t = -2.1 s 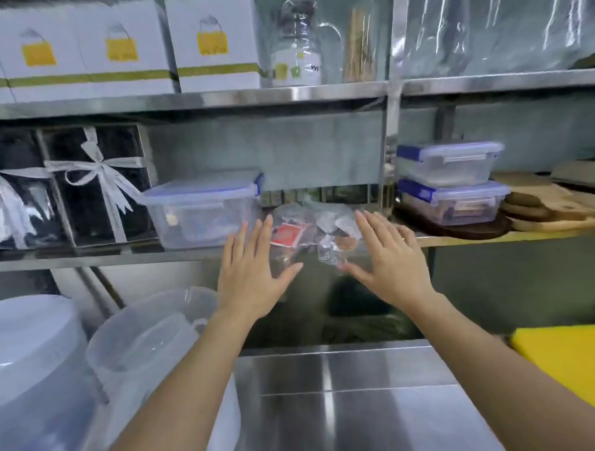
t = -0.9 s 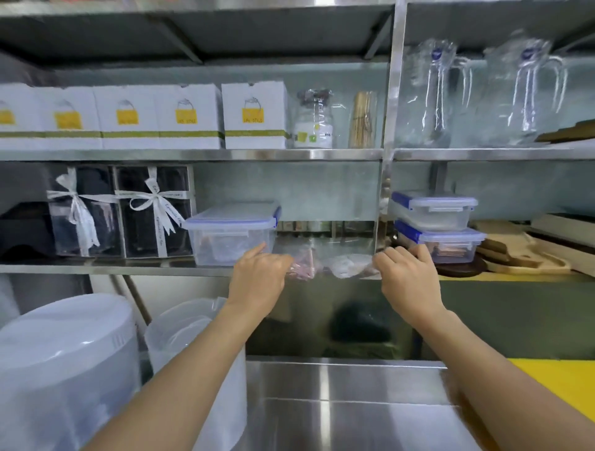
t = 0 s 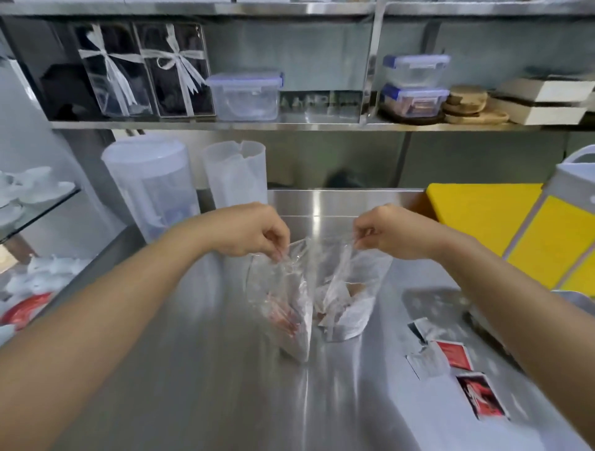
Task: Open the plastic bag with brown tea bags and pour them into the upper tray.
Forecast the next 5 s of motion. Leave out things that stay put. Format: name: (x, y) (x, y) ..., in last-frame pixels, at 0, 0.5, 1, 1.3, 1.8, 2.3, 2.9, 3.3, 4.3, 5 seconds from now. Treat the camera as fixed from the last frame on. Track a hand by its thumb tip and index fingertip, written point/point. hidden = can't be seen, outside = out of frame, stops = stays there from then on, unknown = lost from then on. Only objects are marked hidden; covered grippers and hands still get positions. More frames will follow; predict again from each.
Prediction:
clear plastic bag for brown tea bags: (351, 290) (353, 316) (348, 317) (349, 324) (347, 313) (342, 314) (349, 314) (362, 306) (382, 237) (388, 243)
clear plastic bag for red tea bags: (282, 299) (262, 334) (266, 322) (268, 322) (275, 318) stops
bunch of brown tea bags: (344, 309) (353, 344) (348, 335) (349, 339) (350, 341) (351, 348) (338, 342) (346, 351) (404, 300) (440, 315)
bunch of red tea bags: (283, 316) (253, 369) (257, 357) (257, 358) (263, 339) stops
left hand: (279, 258)/(285, 258) (275, 275)/(278, 273) (275, 271)/(277, 267) (283, 267)/(281, 263) (345, 285)/(334, 268) (349, 315)/(338, 312) (351, 303)/(347, 310) (357, 301)/(350, 282) (406, 194)/(394, 213) (424, 232)/(428, 249)
right hand: (356, 245)/(360, 247) (351, 254)/(354, 254) (341, 257)/(343, 261) (340, 263)/(336, 264) (334, 284)/(350, 261) (364, 311)/(361, 312) (370, 287)/(366, 284) (399, 287)/(398, 281) (409, 269)/(410, 273) (433, 262)/(442, 271)

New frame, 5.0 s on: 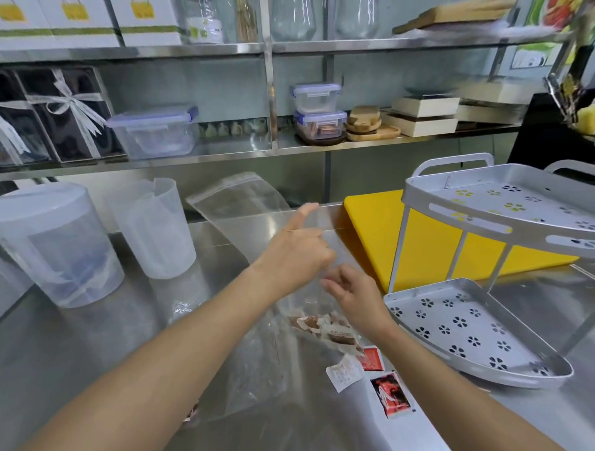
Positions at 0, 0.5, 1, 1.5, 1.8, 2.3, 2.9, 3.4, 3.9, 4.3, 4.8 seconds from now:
clear plastic bag for brown tea bags: (274, 270) (276, 270) (270, 265) (278, 297) (276, 307) (294, 294) (336, 290) (400, 229) (576, 114) (578, 112) (550, 156)
bunch of brown tea bags: (325, 330) (326, 308) (325, 301) (348, 315) (349, 321) (347, 319) (363, 312) (440, 274) outside outside outside
left hand: (301, 255)/(306, 271) (317, 218)/(315, 228) (306, 206)/(296, 214) (288, 216)/(284, 220) (287, 223)/(283, 228) (324, 216)/(327, 216) (377, 238)/(366, 246) (454, 216)/(406, 116) outside/(578, 22) (593, 53)/(520, 51) (498, 129)/(433, 126)
right hand: (321, 279)/(326, 287) (343, 305)/(344, 290) (365, 293)/(361, 287) (388, 241)/(391, 243) (386, 242)/(384, 245) (373, 236)/(374, 245) (359, 277)/(361, 247) (436, 198)/(437, 209) outside outside outside

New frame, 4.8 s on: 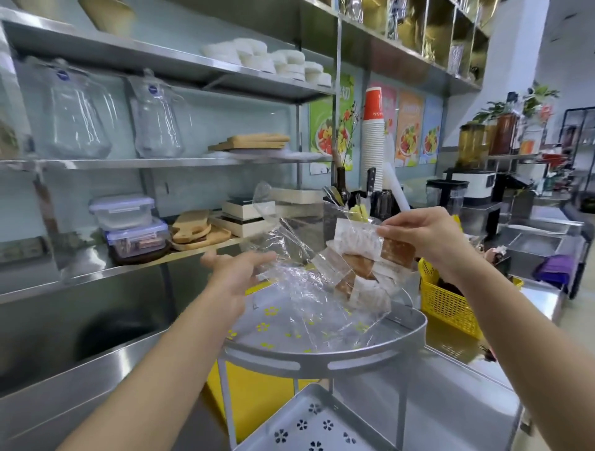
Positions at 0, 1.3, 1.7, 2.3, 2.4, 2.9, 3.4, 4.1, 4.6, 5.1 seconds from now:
clear plastic bag for brown tea bags: (321, 274) (327, 272) (306, 244) (288, 250) (289, 251) (287, 227) (294, 216) (293, 174) outside hidden
bunch of brown tea bags: (364, 265) (346, 259) (335, 287) (322, 299) (323, 300) (322, 282) (323, 310) (318, 316) stops
left hand: (279, 253)/(230, 249) (288, 202)/(284, 211) (270, 151)/(267, 158) (247, 211)/(178, 179) (243, 241)/(223, 225) (223, 228)/(224, 233) (224, 217)/(220, 217) (214, 213)/(206, 207) outside outside
right hand: (374, 228)/(379, 231) (378, 203)/(380, 197) (373, 151)/(377, 147) (350, 243)/(351, 242) (346, 253)/(345, 250) (359, 214)/(356, 222) (361, 233)/(360, 236) (379, 165)/(380, 168) (233, 261)/(225, 255) (73, 443)/(67, 445)

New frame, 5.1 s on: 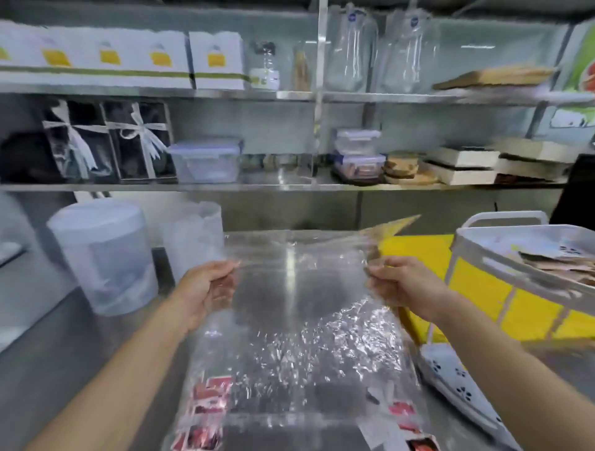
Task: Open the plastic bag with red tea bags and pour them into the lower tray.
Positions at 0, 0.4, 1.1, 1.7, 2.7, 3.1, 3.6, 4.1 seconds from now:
clear plastic bag for brown tea bags: (299, 339) (130, 402) outside (10, 369) (126, 351) stops
clear plastic bag for red tea bags: (206, 395) (206, 395) (206, 395) (226, 390) (253, 373) (270, 343) (284, 279) (301, 268)
bunch of red tea bags: (205, 414) (205, 414) (205, 414) (211, 415) (210, 407) (254, 383) (297, 336) (352, 339)
left hand: (233, 268)/(238, 267) (149, 387)/(147, 380) outside (152, 360)/(136, 348) (234, 378)/(220, 358) (249, 310)/(274, 312) (283, 260)/(289, 262) (348, 291)/(364, 256)
right hand: (369, 270)/(368, 270) (284, 354)/(277, 334) (157, 372)/(156, 380) (218, 339)/(226, 327) (290, 344)/(289, 347) (297, 291)/(291, 287) (290, 310)/(300, 280) (345, 291)/(343, 297)

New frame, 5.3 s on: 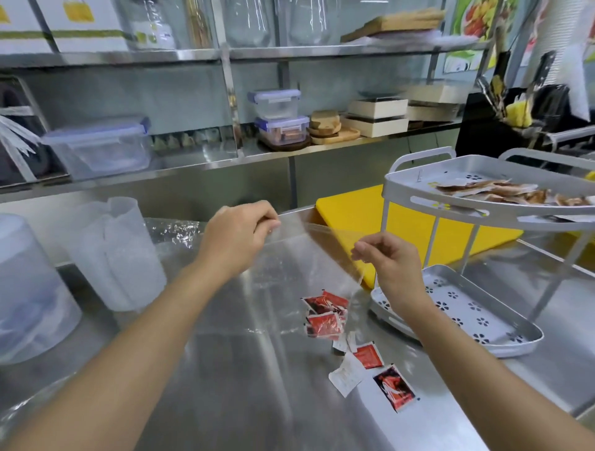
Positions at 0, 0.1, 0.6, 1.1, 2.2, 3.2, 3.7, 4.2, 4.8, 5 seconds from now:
clear plastic bag for red tea bags: (265, 284) (268, 284) (300, 292) (430, 286) (455, 298) (468, 302) (474, 296) (487, 287) (472, 299) (454, 298)
bunch of red tea bags: (325, 314) (340, 316) (372, 338) (497, 327) (496, 321) (522, 281) (504, 289) (514, 293) (482, 299) (478, 302)
left hand: (279, 220)/(276, 222) (303, 256)/(291, 225) (390, 250)/(378, 258) (457, 241)/(458, 215) (488, 284)/(496, 292) (456, 252)/(443, 229) (477, 330)/(456, 302) (477, 273)/(481, 269) (450, 260)/(449, 266) (442, 262)/(442, 268)
right hand: (355, 244)/(354, 248) (358, 246)/(357, 250) (386, 287)/(386, 283) (505, 290)/(503, 289) (497, 302)/(495, 297) (561, 277)/(553, 273) (553, 284)/(549, 276) (556, 281)/(554, 267) (526, 291)/(529, 281) (498, 307)/(490, 300)

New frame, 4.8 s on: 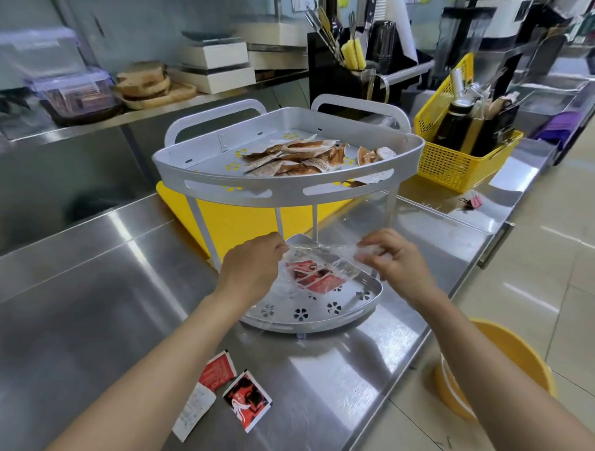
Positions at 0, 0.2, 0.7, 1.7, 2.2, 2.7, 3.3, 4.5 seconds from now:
clear plastic bag for red tea bags: (307, 279) (293, 280) (293, 278) (301, 265) (298, 298) (298, 297) (293, 307) (323, 361)
bunch of red tea bags: (316, 276) (316, 278) (315, 254) (325, 238) (312, 285) (304, 293) (308, 298) (327, 285)
left hand: (279, 241)/(283, 246) (271, 245)/(275, 250) (254, 241)/(266, 238) (246, 234)/(265, 210) (250, 313)/(274, 296) (274, 310)/(272, 311) (278, 292)/(270, 306) (282, 288)/(274, 305)
right hand: (355, 256)/(356, 245) (336, 277)/(332, 270) (340, 244)/(339, 239) (356, 220)/(352, 212) (348, 290)/(347, 290) (343, 295)/(341, 302) (344, 308)/(342, 302) (349, 306)/(345, 312)

